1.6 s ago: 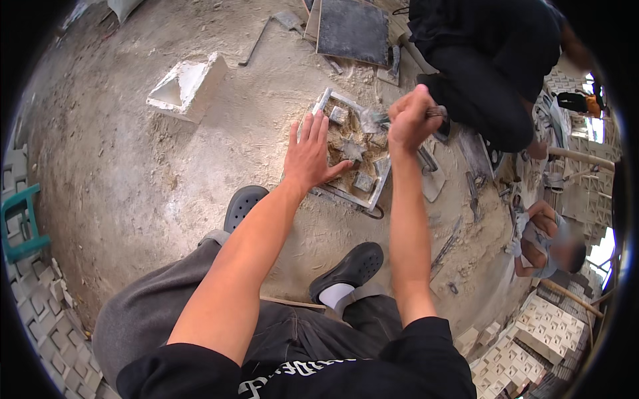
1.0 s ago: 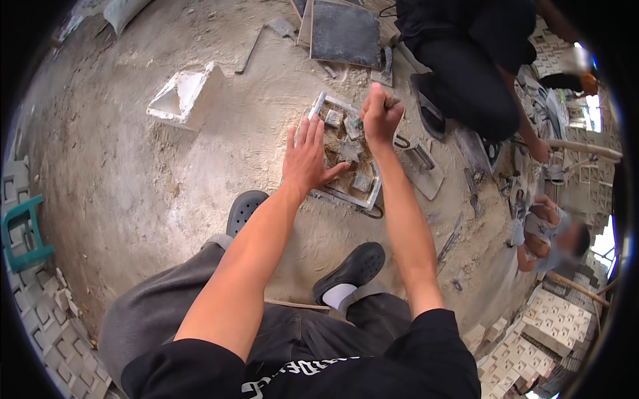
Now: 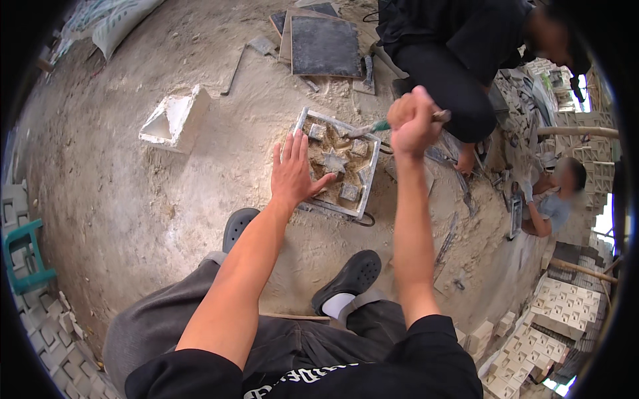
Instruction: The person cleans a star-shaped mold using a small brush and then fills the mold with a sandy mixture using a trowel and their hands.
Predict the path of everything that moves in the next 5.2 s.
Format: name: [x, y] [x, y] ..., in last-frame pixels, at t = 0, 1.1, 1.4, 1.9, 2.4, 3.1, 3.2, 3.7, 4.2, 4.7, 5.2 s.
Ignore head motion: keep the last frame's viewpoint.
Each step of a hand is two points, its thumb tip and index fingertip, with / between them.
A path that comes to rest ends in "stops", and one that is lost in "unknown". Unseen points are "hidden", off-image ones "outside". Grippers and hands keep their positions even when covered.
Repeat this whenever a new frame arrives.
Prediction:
metal tamping tool with green-wrapped handle: [391, 124] [362, 135] [381, 128] [377, 121] [385, 139] [375, 142] [369, 138] [382, 155] [378, 157] [393, 166] [387, 140]
right hand: [417, 89]/[412, 123] [381, 106]/[367, 126] [412, 96]/[395, 117] [387, 85]/[389, 114] [409, 111]/[398, 133] [394, 116]/[382, 134] [382, 110]/[376, 132] [396, 139]/[394, 159] [399, 130]/[390, 151] [423, 140]/[412, 164] [414, 107]/[405, 136]

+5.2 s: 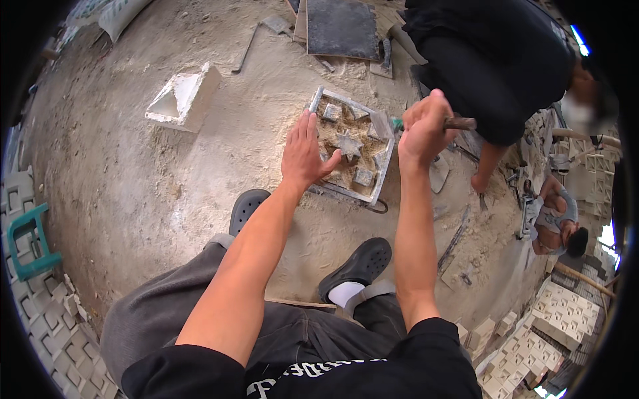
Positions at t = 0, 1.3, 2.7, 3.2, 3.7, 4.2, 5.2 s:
metal tamping tool with green-wrapped handle: [407, 124] [343, 109] [359, 91] [365, 88] [374, 94] [355, 119] [400, 100]
left hand: [339, 151]/[313, 113] [313, 141]/[306, 121] [322, 143]/[303, 119] stops
right hand: [437, 92]/[426, 122] [340, 82]/[340, 104] [382, 57]/[382, 90] [383, 53]/[378, 84] [384, 58]/[387, 91] [350, 103]/[356, 124] [464, 62]/[432, 99]

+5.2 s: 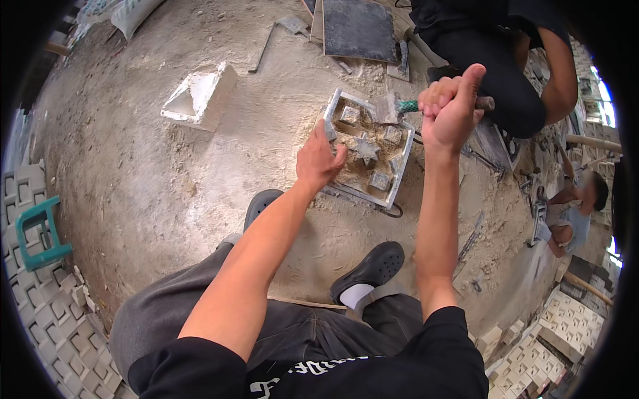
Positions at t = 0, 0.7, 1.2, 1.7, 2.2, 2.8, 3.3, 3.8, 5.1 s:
metal tamping tool with green-wrapped handle: [419, 106] [386, 118] [421, 126] [370, 100] [372, 93] [403, 95] [412, 105] [398, 109] [386, 121]
left hand: [340, 146]/[319, 121] [347, 143]/[325, 111] [359, 167]/[359, 130] [360, 161]/[355, 134] [358, 161]/[352, 140] [352, 155]/[342, 133] [341, 144]/[332, 116] [339, 142]/[330, 115] [332, 137]/[326, 115]
right hand: [483, 70]/[450, 106] [409, 92]/[395, 112] [457, 96]/[445, 123] [373, 66]/[371, 94] [373, 59]/[376, 86] [425, 60]/[415, 89] [441, 68]/[424, 94] [405, 76]/[411, 104] [401, 103]/[396, 125]

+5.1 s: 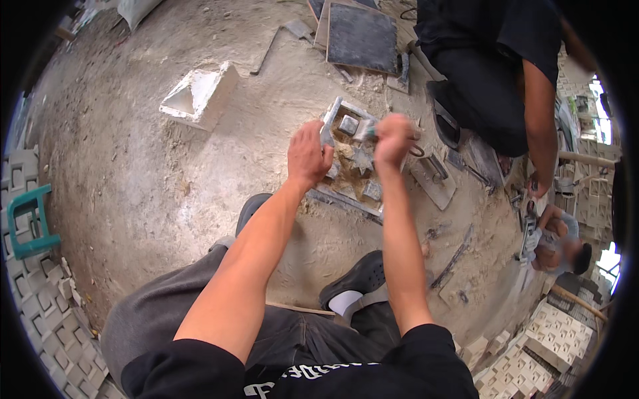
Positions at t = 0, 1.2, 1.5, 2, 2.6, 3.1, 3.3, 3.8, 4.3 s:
metal tamping tool with green-wrapped handle: [380, 132] [370, 143] [378, 131] [370, 132] [359, 130] [366, 131] stops
left hand: [325, 145]/[320, 123] [355, 180]/[330, 126] [349, 176]/[321, 124] [350, 174]/[322, 121] [349, 174]/[320, 123] [346, 177]/[316, 122] unknown
right hand: [396, 115]/[390, 136] [389, 108]/[379, 138] [401, 89]/[391, 126] [379, 91]/[374, 127] [357, 100]/[357, 128] [373, 94]/[370, 126] [382, 93]/[378, 127] [374, 107]/[367, 135] [372, 112]/[373, 134]

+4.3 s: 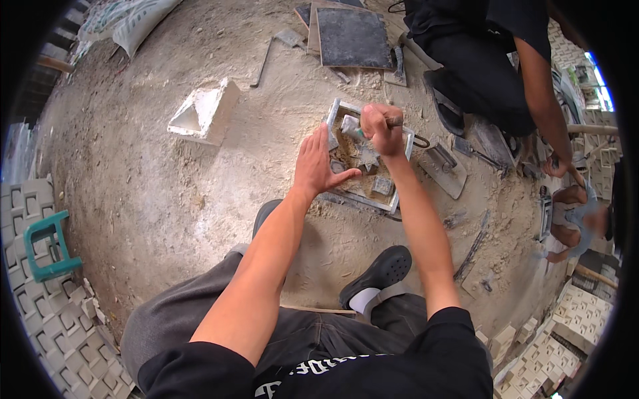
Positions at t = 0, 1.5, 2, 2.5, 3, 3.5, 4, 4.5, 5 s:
metal tamping tool with green-wrapped handle: [369, 129] [358, 126] [368, 130] [369, 137] [361, 139] [366, 156] [355, 156] [349, 154] [350, 148]
right hand: [367, 108]/[372, 130] [361, 92]/[364, 120] [381, 98]/[382, 127] [380, 120]/[386, 145] [373, 105]/[364, 130] [374, 129]/[364, 151] [358, 132]/[360, 157] [358, 116]/[356, 147] [358, 114]/[358, 145]

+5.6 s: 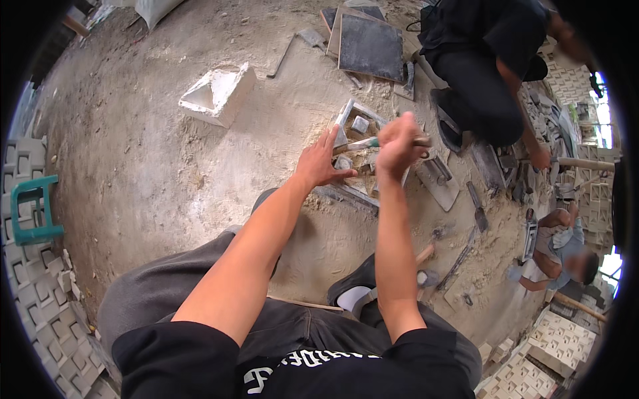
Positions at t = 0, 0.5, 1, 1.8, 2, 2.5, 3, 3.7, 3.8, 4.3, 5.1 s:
metal tamping tool with green-wrapped handle: [380, 142] [373, 143] [372, 131] [380, 131] [384, 128] [377, 139] [382, 154] [398, 173] [387, 171] [384, 165] [359, 156]
left hand: [356, 175]/[334, 123] [358, 177]/[334, 126] [355, 178]/[330, 128] [356, 175]/[332, 124] [352, 174]/[329, 124] [360, 176]/[337, 122] [353, 190]/[343, 127] [328, 195]/[322, 137] [333, 195]/[327, 136] [328, 192]/[317, 132] [328, 196]/[318, 133]
right hand: [410, 114]/[392, 139] [389, 116]/[382, 140] [384, 105]/[383, 126] [383, 101]/[382, 124] [398, 103]/[395, 130] [381, 115]/[380, 137] [387, 127]/[384, 149] [417, 150]/[406, 169] [399, 145]/[393, 165] [394, 136]/[389, 161] [372, 128]/[365, 149]

